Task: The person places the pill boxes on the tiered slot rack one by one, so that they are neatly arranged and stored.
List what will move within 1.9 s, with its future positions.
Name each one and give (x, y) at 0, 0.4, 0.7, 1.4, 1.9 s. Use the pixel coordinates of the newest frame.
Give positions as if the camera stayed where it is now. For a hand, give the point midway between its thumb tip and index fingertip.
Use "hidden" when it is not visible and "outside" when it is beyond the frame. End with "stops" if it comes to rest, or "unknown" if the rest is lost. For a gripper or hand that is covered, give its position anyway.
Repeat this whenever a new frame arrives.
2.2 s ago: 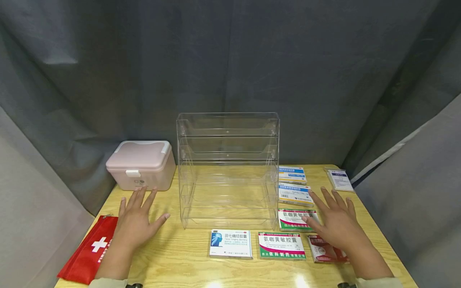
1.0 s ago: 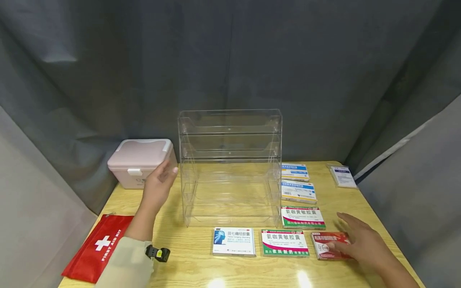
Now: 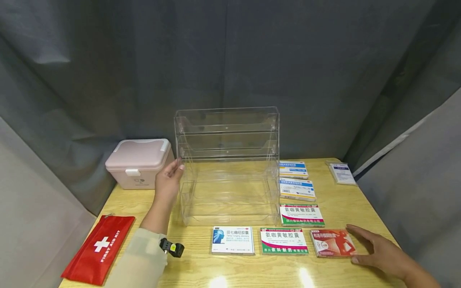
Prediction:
red pill box: (333, 242) (332, 243) (331, 243) (338, 243) (336, 228)
right hand: (350, 237) (346, 236) (346, 236) (353, 233) (355, 222)

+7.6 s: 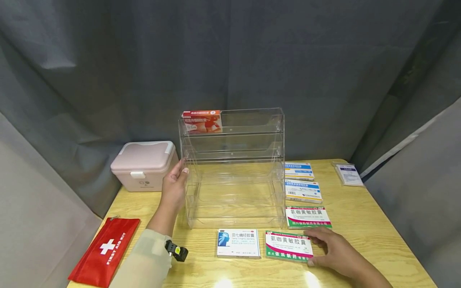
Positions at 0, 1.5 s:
white, green and magenta pill box: (290, 246) (278, 111)
right hand: (308, 245) (309, 111)

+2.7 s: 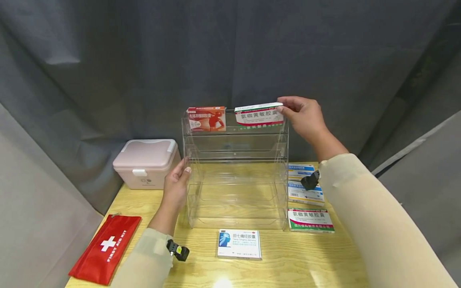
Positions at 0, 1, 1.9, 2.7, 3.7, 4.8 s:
white pill box with blue head picture: (239, 244) (239, 244) (239, 244) (240, 244) (247, 239) (249, 255)

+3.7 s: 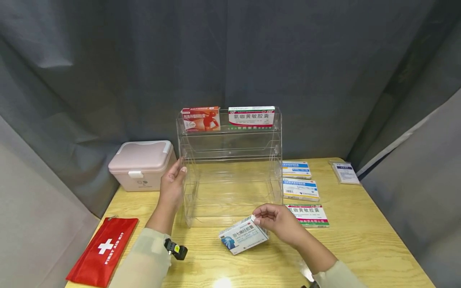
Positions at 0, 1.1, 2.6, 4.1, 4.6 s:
white pill box with blue head picture: (243, 235) (246, 251) (231, 183) (203, 145) (203, 144)
right hand: (260, 219) (257, 256) (256, 175) (227, 135) (230, 136)

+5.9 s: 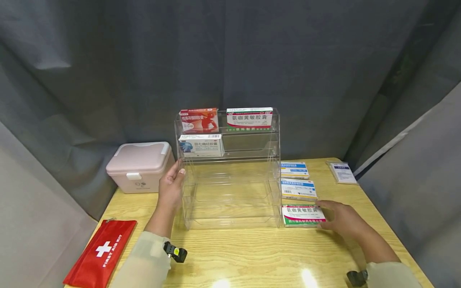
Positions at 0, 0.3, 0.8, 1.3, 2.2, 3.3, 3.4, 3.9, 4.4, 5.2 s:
white, green and magenta pill box: (304, 215) (304, 215) (305, 217) (306, 218) (317, 184) (246, 134) (245, 136) (244, 141) stops
right hand: (319, 212) (318, 214) (318, 215) (324, 219) (340, 179) (274, 127) (273, 128) (270, 132) (270, 138) (313, 170)

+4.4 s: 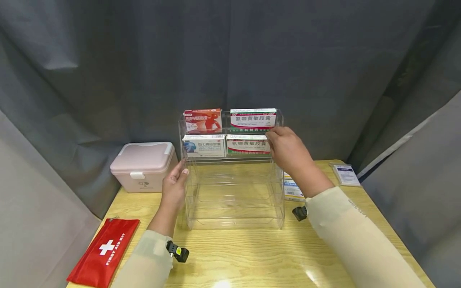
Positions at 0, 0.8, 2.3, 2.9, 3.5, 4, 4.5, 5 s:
white, blue and yellow pill box: (294, 190) (294, 190) (301, 189) (305, 195) (312, 154) (256, 152) (222, 165) (213, 169)
right hand: (273, 139) (316, 172) (312, 189) (325, 192) (334, 157) (279, 150) (243, 159) (234, 161)

